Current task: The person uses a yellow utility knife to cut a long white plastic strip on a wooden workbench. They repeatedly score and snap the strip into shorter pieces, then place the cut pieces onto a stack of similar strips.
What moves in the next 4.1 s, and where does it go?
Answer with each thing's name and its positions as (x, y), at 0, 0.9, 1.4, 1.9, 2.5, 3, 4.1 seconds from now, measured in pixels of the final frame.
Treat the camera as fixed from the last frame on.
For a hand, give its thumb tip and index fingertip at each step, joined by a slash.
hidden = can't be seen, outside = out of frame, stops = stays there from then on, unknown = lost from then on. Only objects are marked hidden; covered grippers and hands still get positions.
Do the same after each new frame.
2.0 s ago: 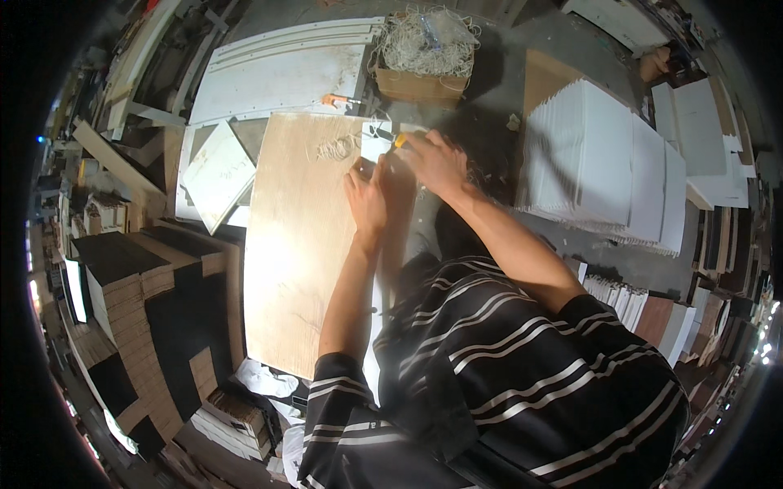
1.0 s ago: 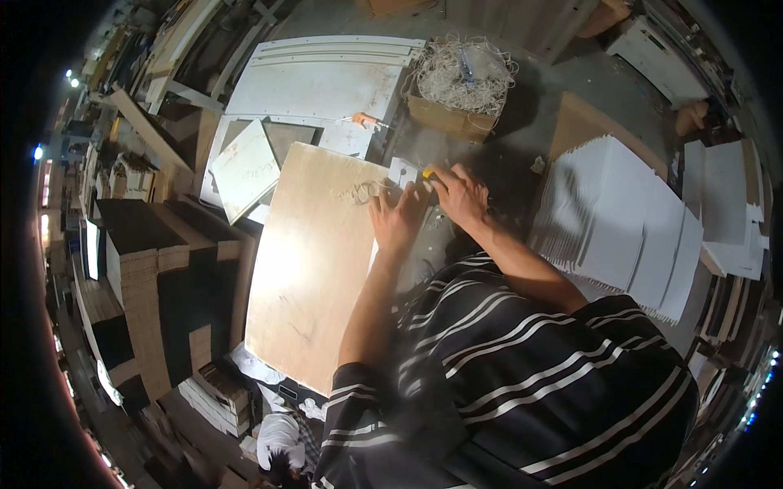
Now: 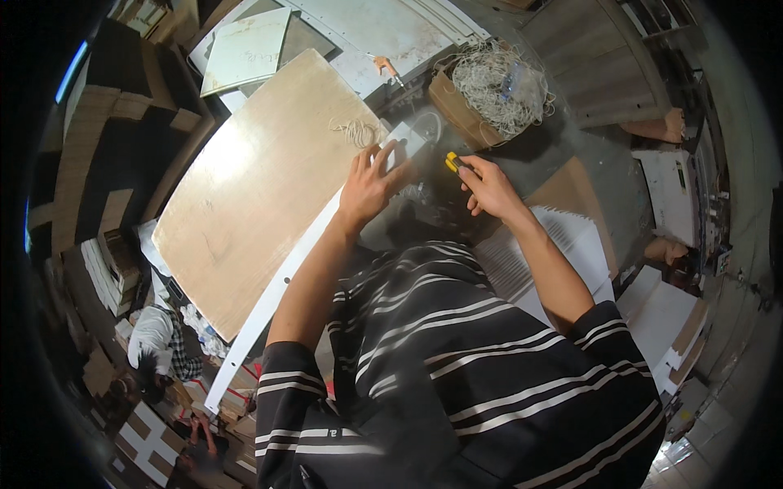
long white strip: (325, 220) (328, 223) (329, 224) (323, 219) (321, 212) (323, 206) (373, 171)
yellow utility knife: (455, 163) (459, 153) (455, 156) (436, 149) (431, 152) (444, 159) (457, 210)
left hand: (396, 181)/(410, 159) (395, 172)/(393, 142) (394, 176)/(396, 144) (391, 174)/(391, 142) (384, 173)/(387, 141) (380, 170)/(384, 139) (384, 181)/(380, 148)
right hand: (460, 170)/(455, 165) (468, 155)/(475, 170) (463, 160)/(466, 169) (442, 154)/(446, 160) (437, 161)/(440, 166) (440, 171)/(444, 173) (457, 145)/(457, 132)

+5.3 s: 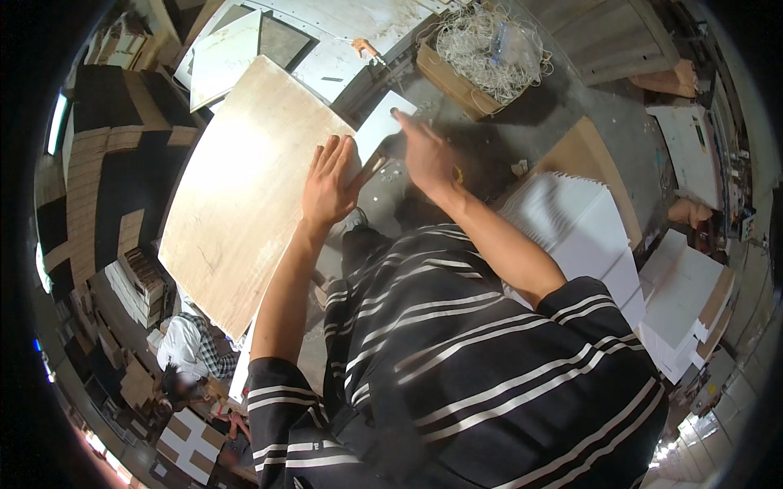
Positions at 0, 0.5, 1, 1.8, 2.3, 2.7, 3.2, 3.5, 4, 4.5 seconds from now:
long white strip: (355, 156) (354, 156) (369, 135) (376, 126) (377, 126) (387, 122) (382, 123) (374, 138) (346, 177) (348, 172)
left hand: (359, 173)/(351, 137) (359, 172)/(350, 137) (373, 157)/(365, 120) (377, 155)/(368, 115) (375, 155)/(368, 115) (383, 150)/(375, 106) (383, 150)/(375, 110) (374, 171)/(358, 125) (344, 203)/(331, 164) (348, 197)/(334, 159)
right hand: (415, 130)/(402, 110) (413, 134)/(392, 115) (444, 112)/(443, 97) (426, 115)/(419, 93) (430, 115)/(425, 92) (432, 118)/(429, 97) (421, 123)/(419, 96) (430, 120)/(426, 94) (451, 110)/(452, 83) (440, 113)/(447, 82)

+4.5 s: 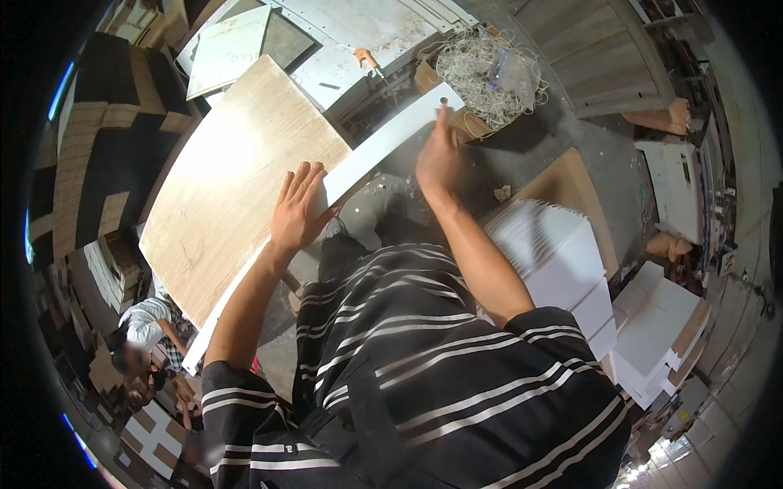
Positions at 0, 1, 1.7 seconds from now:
right hand: (432, 135)/(443, 105) (380, 177)/(365, 157) (447, 142)/(454, 118)

